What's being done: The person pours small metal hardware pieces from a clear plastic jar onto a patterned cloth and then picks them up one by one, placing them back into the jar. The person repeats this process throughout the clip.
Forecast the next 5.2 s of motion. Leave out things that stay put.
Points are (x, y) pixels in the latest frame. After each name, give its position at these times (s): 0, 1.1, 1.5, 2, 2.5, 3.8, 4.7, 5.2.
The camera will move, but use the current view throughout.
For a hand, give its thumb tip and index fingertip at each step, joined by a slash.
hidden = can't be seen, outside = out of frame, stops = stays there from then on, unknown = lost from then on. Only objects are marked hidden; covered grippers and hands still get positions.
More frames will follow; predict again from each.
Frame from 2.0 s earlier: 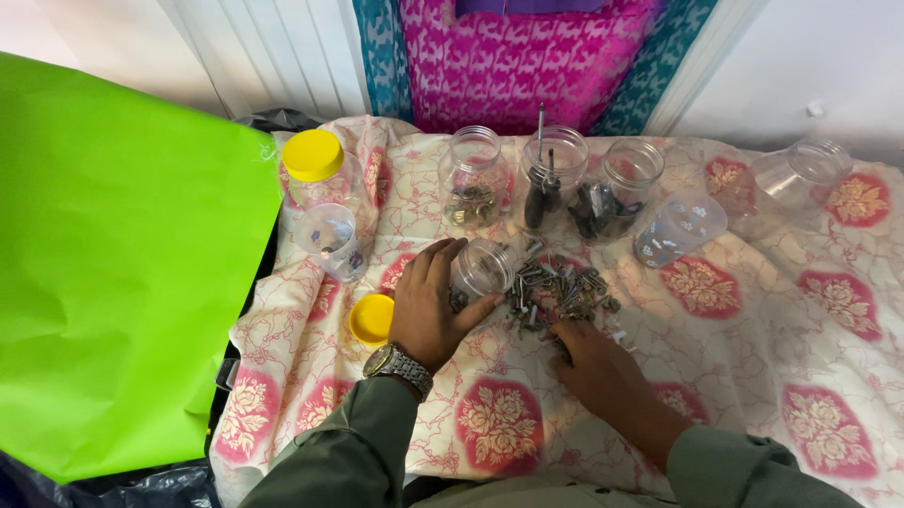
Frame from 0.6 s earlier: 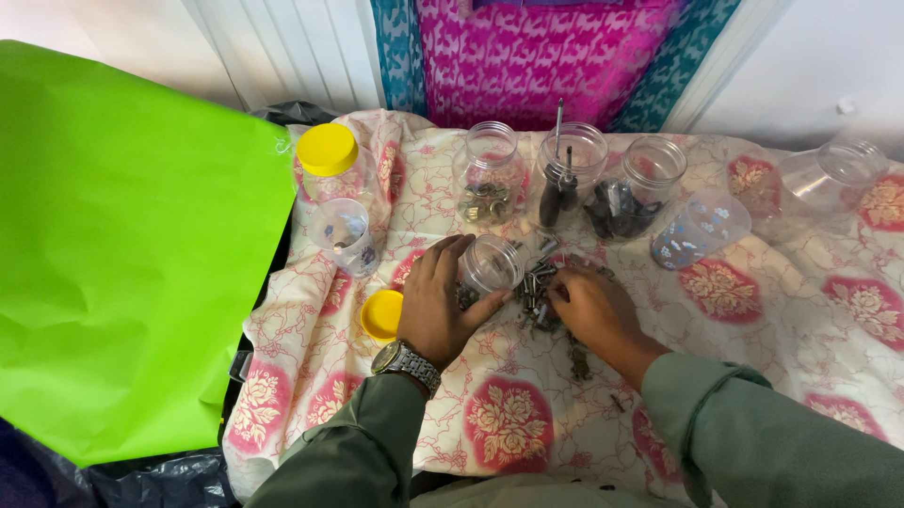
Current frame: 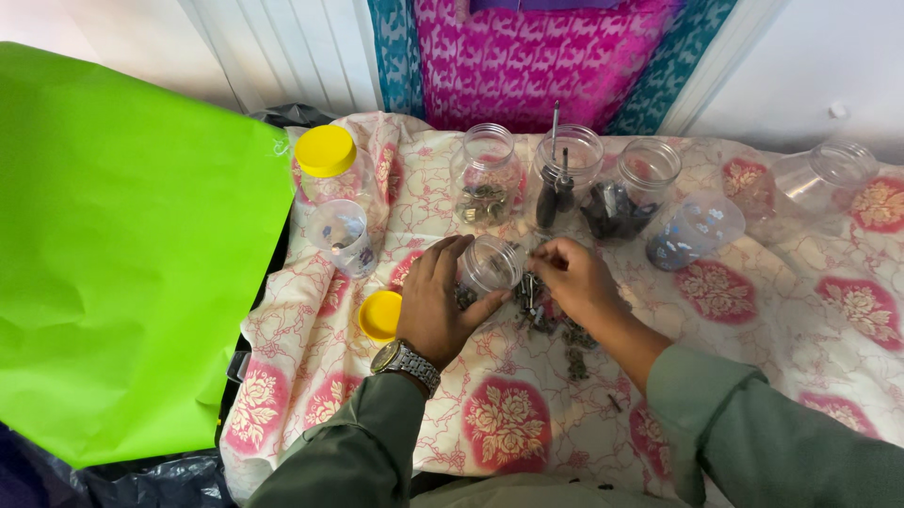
white plastic cable clip: hidden hidden (619, 321) (564, 292) stops
right hand: (529, 261)/(533, 257) (604, 294)/(603, 286) (604, 330)/(624, 327) (591, 294)/(584, 277) (547, 346)/(564, 321) (590, 304)/(593, 293) (501, 278)/(499, 280) (584, 279)/(582, 277)

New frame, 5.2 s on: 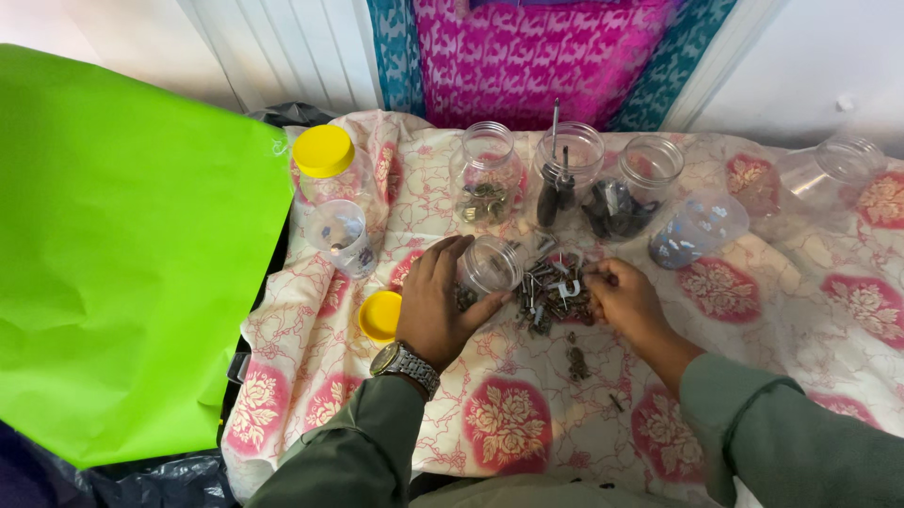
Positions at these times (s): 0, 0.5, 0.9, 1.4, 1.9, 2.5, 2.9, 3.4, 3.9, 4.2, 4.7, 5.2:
right hand: (585, 278)/(583, 277) (583, 287)/(584, 271) (586, 295)/(591, 288) (587, 295)/(596, 291) (516, 251)/(515, 252) (532, 259)/(533, 265) (543, 310)/(545, 300) (540, 305)/(546, 289) (556, 302)/(560, 287) (562, 287)/(566, 280) (499, 268)/(499, 265) (504, 264)/(501, 264)

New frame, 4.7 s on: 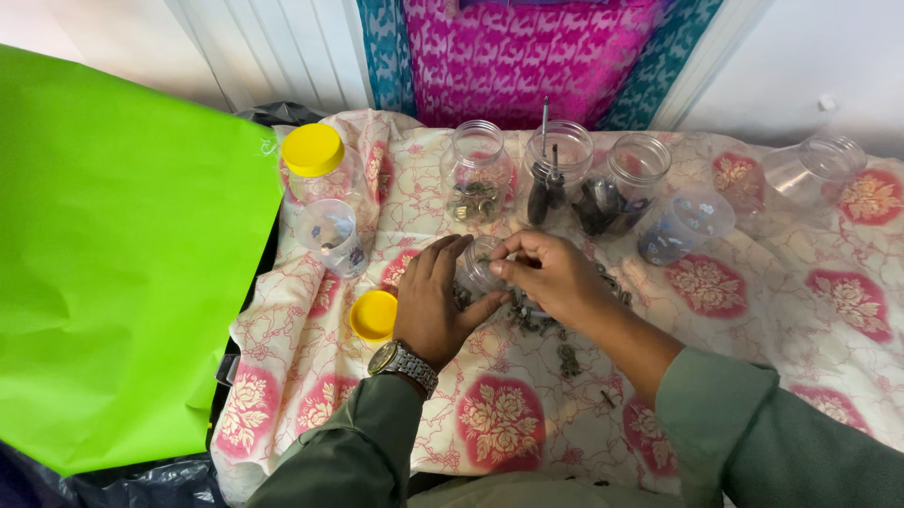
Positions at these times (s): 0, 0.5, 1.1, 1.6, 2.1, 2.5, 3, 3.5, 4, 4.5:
dark metal screw: hidden hidden hidden hidden hidden (524, 246) (494, 256) hidden hidden hidden
right hand: (497, 267)/(497, 264) (502, 263)/(499, 263) (530, 300)/(528, 281) (525, 298)/(521, 286) (520, 311)/(521, 298) (533, 250)/(534, 247) (503, 261)/(506, 253) (517, 257)/(511, 255) (550, 298)/(539, 282) (526, 301)/(523, 283)

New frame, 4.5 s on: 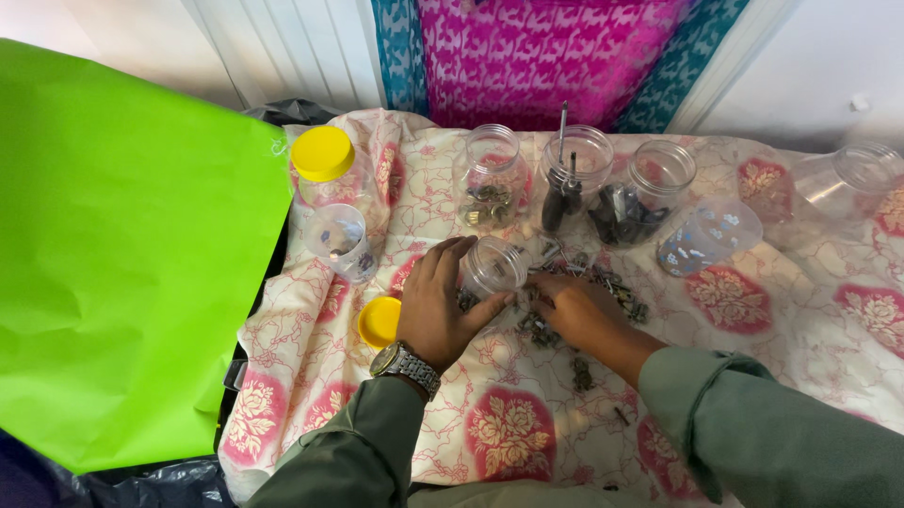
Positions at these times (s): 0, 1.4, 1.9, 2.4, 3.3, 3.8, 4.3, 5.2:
right hand: (532, 304)/(529, 286) (540, 245)/(536, 247) (501, 272)/(492, 267) (553, 275)/(549, 270) (534, 310)/(545, 306) (540, 242)/(537, 248) (505, 278)/(505, 278) (534, 348)/(502, 331)

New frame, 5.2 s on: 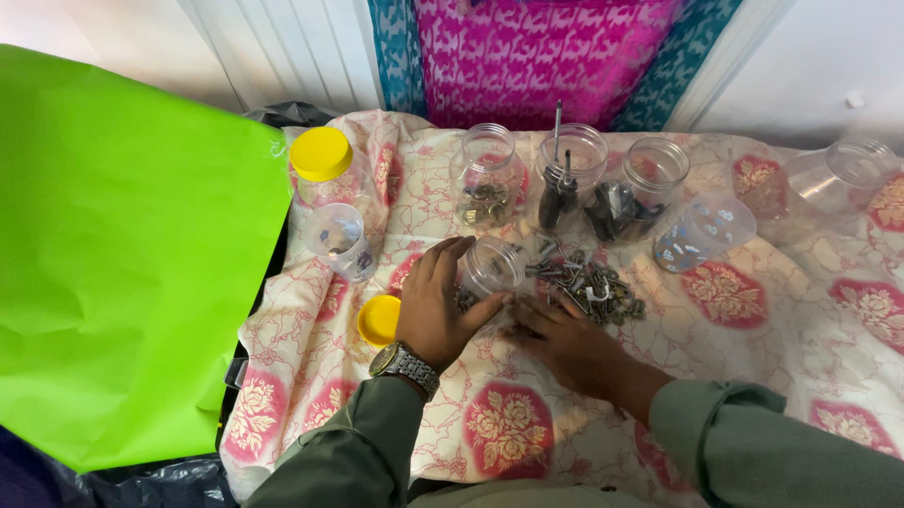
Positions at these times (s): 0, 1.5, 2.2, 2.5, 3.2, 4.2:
right hand: (533, 347)/(501, 330) (509, 339)/(499, 312) (566, 292)/(556, 277) (546, 297)/(541, 283) (528, 251)/(527, 245) (564, 252)/(555, 250)

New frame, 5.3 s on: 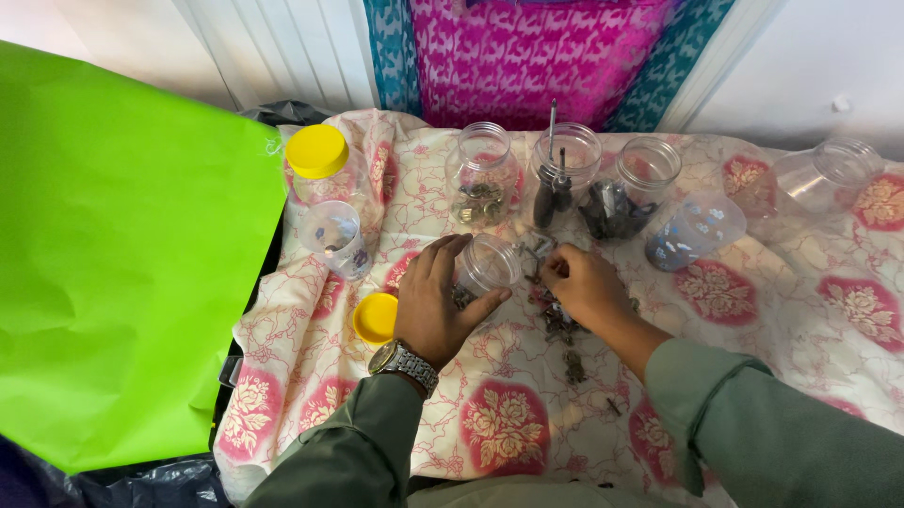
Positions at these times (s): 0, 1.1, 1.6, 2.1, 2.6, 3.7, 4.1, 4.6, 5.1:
thin metal screw: hidden hidden hidden hidden hidden hidden (594, 262) (515, 244) (475, 272)
right hand: (544, 273)/(552, 267) (531, 236)/(530, 235) (480, 266)/(483, 266) (598, 272)/(604, 260) (615, 279)/(613, 260) (592, 292)/(600, 273) (590, 276)/(594, 257) (523, 231)/(529, 223) (484, 267)/(483, 261)

